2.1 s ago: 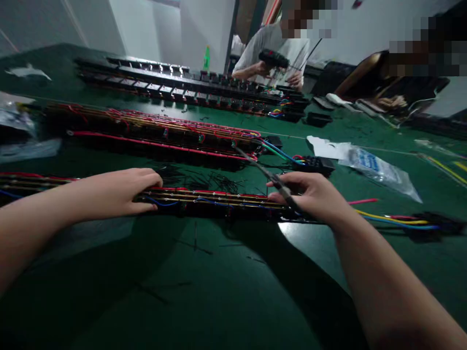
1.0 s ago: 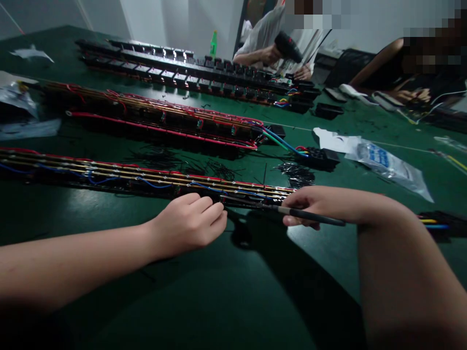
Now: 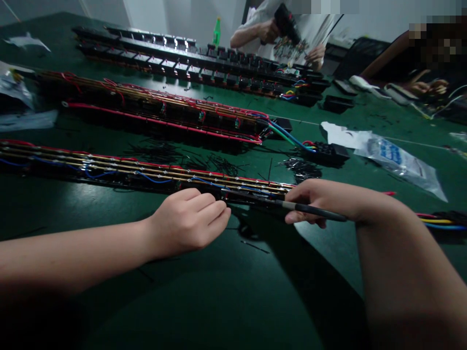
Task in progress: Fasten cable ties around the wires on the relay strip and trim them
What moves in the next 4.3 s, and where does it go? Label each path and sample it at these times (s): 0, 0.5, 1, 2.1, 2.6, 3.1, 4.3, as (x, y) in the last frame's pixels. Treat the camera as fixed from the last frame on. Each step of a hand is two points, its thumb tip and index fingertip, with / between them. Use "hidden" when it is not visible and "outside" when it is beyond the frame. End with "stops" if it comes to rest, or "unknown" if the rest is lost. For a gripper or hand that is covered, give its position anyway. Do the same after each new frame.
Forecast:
scissors with black and beige handles: (281, 204) (331, 185) (351, 201) (332, 198) (357, 194) (368, 208) (344, 211)
left hand: (223, 213)/(229, 211) (239, 199)/(238, 196) (269, 177)/(268, 177) (272, 174)/(272, 173) (260, 164)/(262, 154) (274, 235)/(270, 239) (270, 231)/(269, 235)
right hand: (282, 225)/(297, 220) (326, 210)/(318, 199) (342, 218)/(345, 217) (329, 214)/(337, 212) (347, 210)/(359, 214) (366, 226)/(367, 229) (344, 228)/(351, 230)

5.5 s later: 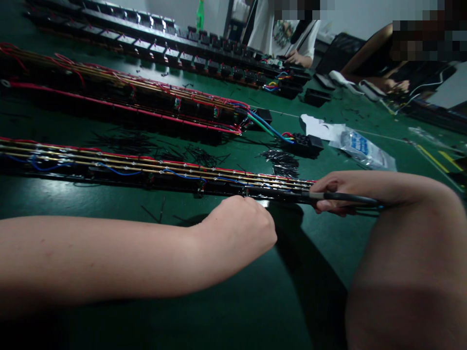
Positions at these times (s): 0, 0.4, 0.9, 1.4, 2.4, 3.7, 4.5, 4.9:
long black relay strip with brass rails and wires: (113, 167) (113, 167) (113, 167) (113, 167) outside (90, 163) (104, 166) (143, 168)
scissors with black and beige handles: (312, 195) (309, 194) (320, 195) (267, 205) (112, 210) stops
left hand: (246, 216)/(247, 223) (244, 215)/(247, 222) (242, 220)/(245, 226) (143, 275)/(179, 263) (92, 161)/(79, 146) (81, 171)/(82, 141) (32, 155)/(57, 153) (74, 155)/(93, 147)
right hand: (311, 210)/(319, 211) (306, 209)/(314, 208) (326, 208)/(337, 212) (266, 230)/(275, 223) (123, 162)/(134, 148) (186, 178)/(189, 169) (132, 177)/(135, 160) (172, 173)/(171, 167)

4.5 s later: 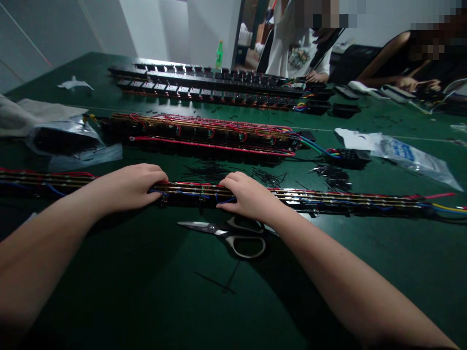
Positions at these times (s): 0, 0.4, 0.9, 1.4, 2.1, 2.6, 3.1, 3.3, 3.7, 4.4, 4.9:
long black relay strip with brass rails and wires: (186, 193) (217, 193) (232, 196) (239, 197) (244, 199) (243, 199) (243, 198) (244, 200) (245, 203) (240, 201) (239, 203)
left hand: (162, 193)/(166, 188) (190, 190)/(193, 182) (152, 199)/(160, 185) (176, 196)/(180, 185) (194, 205)/(195, 184) (195, 200)/(192, 186) (191, 198)/(189, 184) (191, 197)/(189, 184) (187, 199)/(189, 187) stops
right hand: (221, 203)/(220, 189) (252, 198)/(250, 193) (224, 202)/(226, 189) (244, 202)/(244, 194) (240, 211)/(233, 190) (237, 212)/(235, 193) (233, 210)/(233, 190) (234, 209)/(234, 189) (235, 209)/(234, 192) stops

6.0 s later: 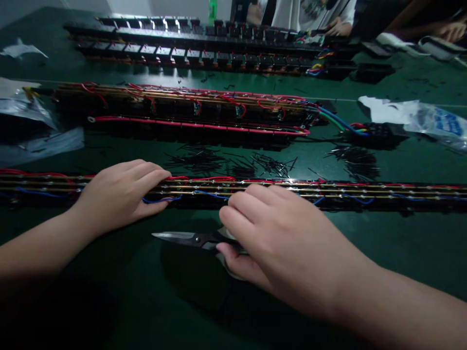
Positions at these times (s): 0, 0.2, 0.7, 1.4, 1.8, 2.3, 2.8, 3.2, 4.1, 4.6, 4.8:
scissors with black and beige handles: (212, 241) (209, 241) (254, 228) (352, 227) (365, 232) stops
black cable tie: hidden hidden hidden (257, 247) (257, 247) (257, 247) (266, 252) (271, 260) (249, 225) (253, 225) (261, 211)
left hand: (165, 196)/(168, 179) (166, 195)/(169, 179) (166, 197)/(169, 178) (164, 192)/(164, 175) (164, 191)/(164, 175) (162, 191)/(164, 174) (163, 192)/(164, 173) (186, 219)/(179, 176) (238, 233)/(234, 240) (233, 230)/(233, 240) (224, 212)/(233, 211)
right hand: (219, 237)/(225, 226) (201, 248)/(204, 242) (265, 237)/(267, 242) (356, 231)/(345, 228) (293, 285)/(287, 227) (262, 254)/(259, 245) (274, 252)/(272, 255) (274, 253)/(273, 256) (252, 235)/(247, 239) (258, 239)/(257, 242) (274, 220)/(280, 219)

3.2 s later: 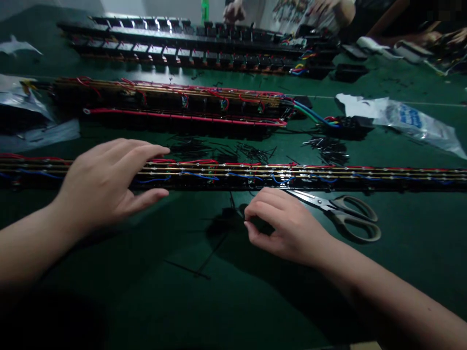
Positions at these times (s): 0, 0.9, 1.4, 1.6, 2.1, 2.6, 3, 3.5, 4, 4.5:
black cable tie: (243, 218) (226, 193) (228, 191) (233, 176) (226, 169) (216, 167) (216, 165) (214, 160) (213, 153) (215, 153)
left hand: (173, 188)/(168, 156) (220, 203)/(216, 211) (216, 202)/(216, 210) (207, 186)/(215, 185) (210, 161)/(210, 167) (213, 160)/(211, 166) (213, 161)/(210, 167) (213, 160)/(209, 167) (214, 155)/(213, 161) (210, 156)/(213, 161)
right hand: (250, 218)/(249, 221) (231, 204)/(226, 207) (234, 205)/(232, 205) (247, 188)/(249, 183) (234, 197)/(232, 204) (217, 192)/(222, 196) (216, 186)/(221, 191) (216, 175)/(218, 181) (215, 170)/(217, 175) (221, 161)/(218, 162)

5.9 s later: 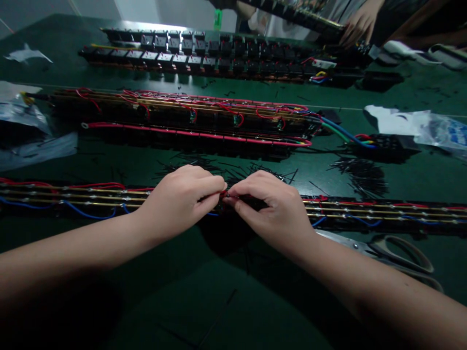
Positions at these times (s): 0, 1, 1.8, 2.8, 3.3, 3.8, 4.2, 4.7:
left hand: (218, 188)/(218, 198) (219, 188)/(219, 194) (220, 191)/(223, 194) (222, 194)/(229, 196) (222, 193)/(232, 196) (219, 196)/(229, 198) (221, 193)/(227, 197) (220, 192)/(226, 194)
right hand: (233, 196)/(227, 199) (230, 198)/(227, 198) (229, 196)/(228, 199) (241, 198)/(235, 204) (237, 199)/(236, 208) (237, 201)/(229, 203) (238, 196)/(231, 199) (237, 190)/(234, 195)

